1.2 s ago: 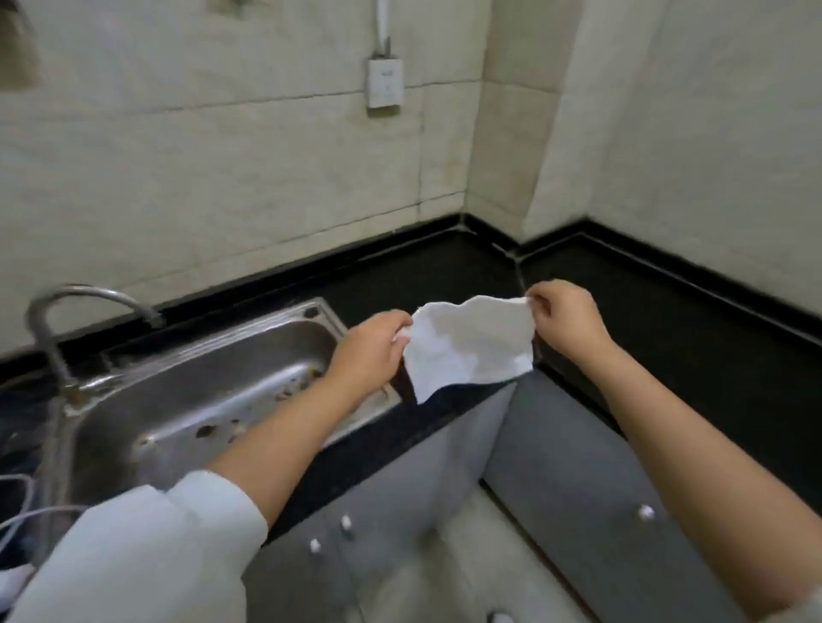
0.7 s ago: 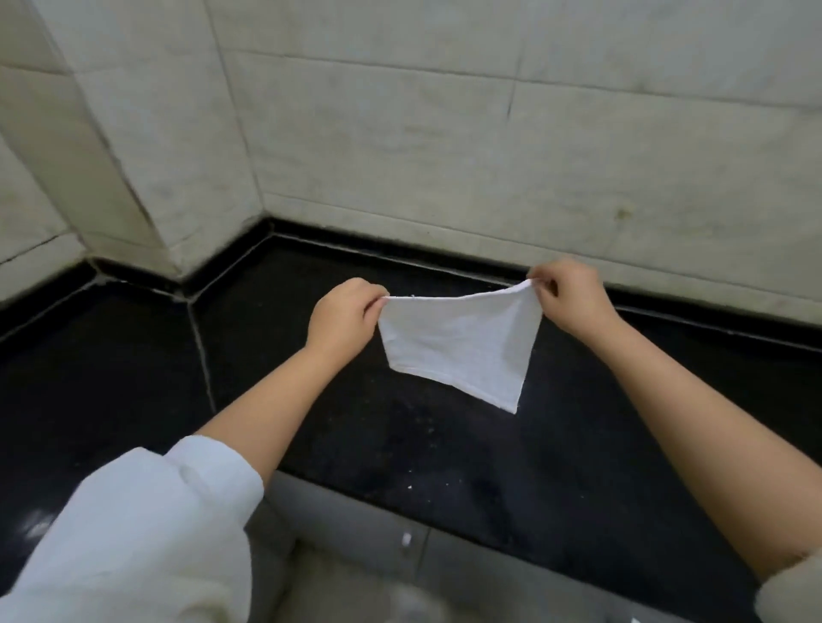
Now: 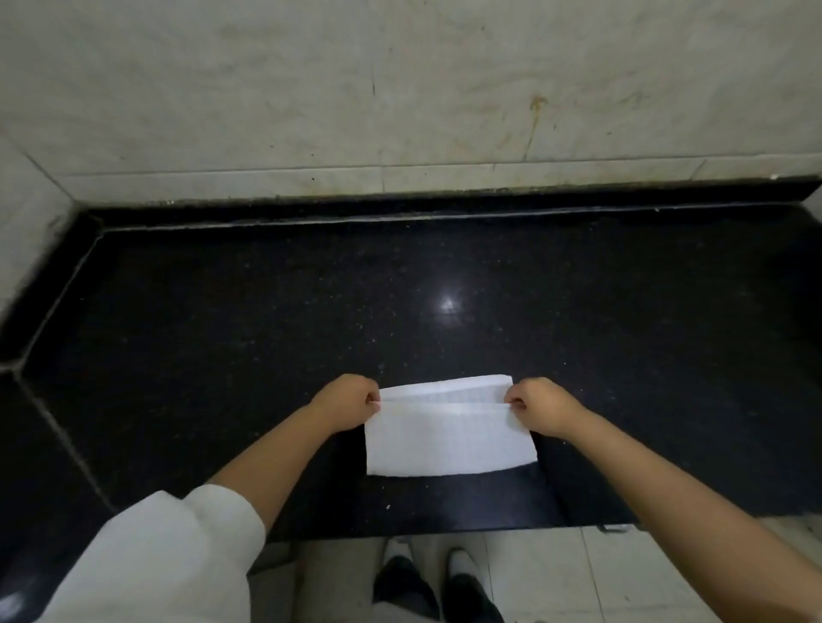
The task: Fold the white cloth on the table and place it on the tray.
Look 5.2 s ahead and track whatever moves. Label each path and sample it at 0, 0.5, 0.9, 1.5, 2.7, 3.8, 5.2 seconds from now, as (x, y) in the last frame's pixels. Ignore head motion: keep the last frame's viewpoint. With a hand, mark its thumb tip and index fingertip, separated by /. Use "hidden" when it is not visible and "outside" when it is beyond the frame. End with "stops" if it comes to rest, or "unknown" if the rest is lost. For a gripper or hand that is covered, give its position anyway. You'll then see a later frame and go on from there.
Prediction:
white cloth: (448, 429) (447, 428) (418, 301) (415, 379) (373, 377) (372, 381) outside
left hand: (377, 401)/(377, 401) (380, 388)/(379, 385) (339, 318)/(327, 322) (357, 382)/(356, 362) (279, 409)/(273, 377) (362, 412)/(359, 392) outside
right hand: (518, 403)/(512, 415) (501, 376)/(493, 378) (500, 303)/(497, 305) (478, 385)/(496, 376) (359, 384)/(360, 389) (414, 442)/(401, 429) outside

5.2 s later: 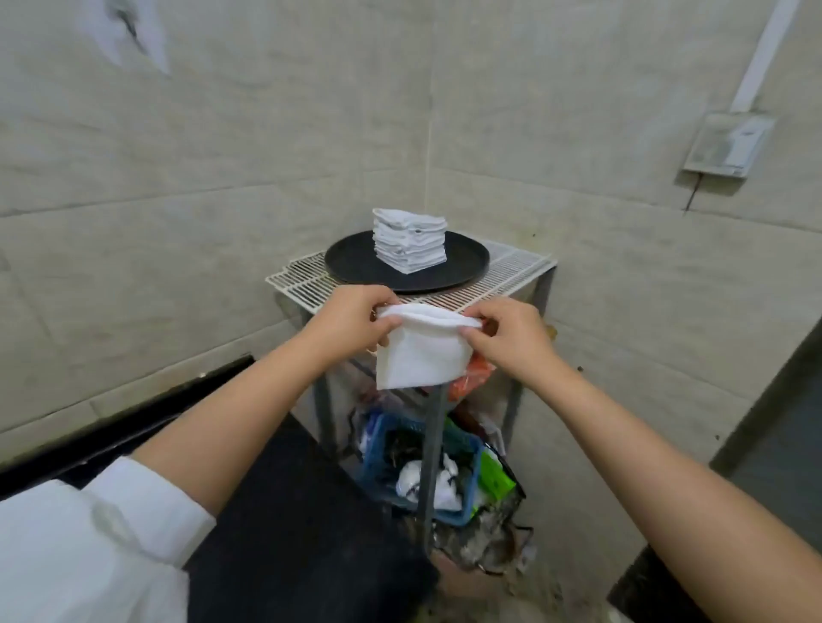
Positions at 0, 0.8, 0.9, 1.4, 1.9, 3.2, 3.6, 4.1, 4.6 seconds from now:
white cloth: (424, 344) (403, 210) (401, 213) (408, 211) (394, 214) (400, 222) (397, 220) (400, 223) (410, 212)
left hand: (397, 318)/(399, 317) (394, 210)/(389, 206) (397, 215)/(390, 209) (418, 205)/(398, 201) (399, 230)/(421, 223) (386, 219)/(391, 229) (377, 202)/(375, 218) (394, 212)/(384, 229) (408, 206)/(406, 219)
right hand: (464, 323)/(458, 316) (428, 203)/(423, 205) (427, 215)/(423, 215) (438, 218)/(431, 219) (412, 215)/(405, 229) (434, 264)/(428, 230) (441, 223)/(440, 218) (431, 247)/(440, 252) (434, 209)/(423, 207)

